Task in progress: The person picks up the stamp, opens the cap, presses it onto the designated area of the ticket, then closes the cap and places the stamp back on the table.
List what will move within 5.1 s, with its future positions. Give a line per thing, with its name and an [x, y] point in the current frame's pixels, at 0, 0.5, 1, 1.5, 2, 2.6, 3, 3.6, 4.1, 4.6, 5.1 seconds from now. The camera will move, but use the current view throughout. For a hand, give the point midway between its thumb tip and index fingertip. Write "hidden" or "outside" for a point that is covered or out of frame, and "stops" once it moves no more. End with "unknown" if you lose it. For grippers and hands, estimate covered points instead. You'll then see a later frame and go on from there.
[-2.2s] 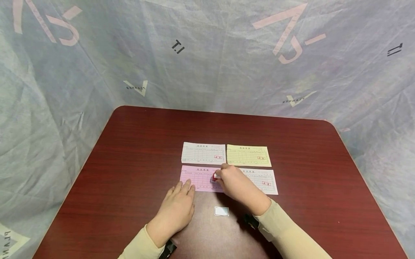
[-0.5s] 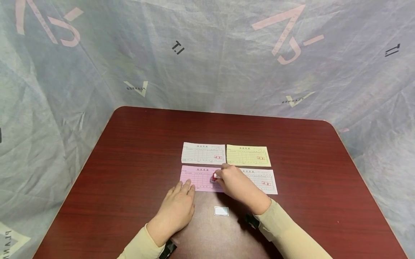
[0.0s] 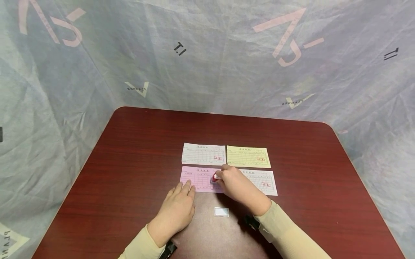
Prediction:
red and grey stamp: [215, 178] [215, 178] [215, 178] [214, 178] [215, 178] [232, 176] [238, 183] [240, 190] stops
small white stamp cap: [222, 212] [222, 212] [222, 212] [222, 212] [222, 212] [222, 212] [222, 212] [222, 212] [227, 213] [226, 209] [221, 198]
left hand: [194, 197] [194, 197] [194, 196] [194, 197] [194, 197] [192, 195] [208, 201] [223, 219] [221, 214] [225, 213] [225, 199]
right hand: [218, 181] [218, 181] [218, 181] [218, 182] [217, 180] [234, 177] [240, 185] [243, 192] stops

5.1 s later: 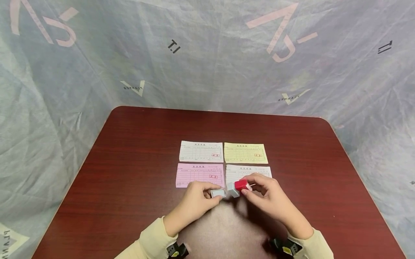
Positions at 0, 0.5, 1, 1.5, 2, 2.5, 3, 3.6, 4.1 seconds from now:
red and grey stamp: [238, 187] [235, 190] [234, 193] [234, 192] [233, 192] [232, 190] [230, 193] [229, 194] [230, 200]
right hand: [241, 189] [240, 194] [238, 196] [238, 195] [238, 196] [236, 194] [235, 196] [233, 197] [232, 199]

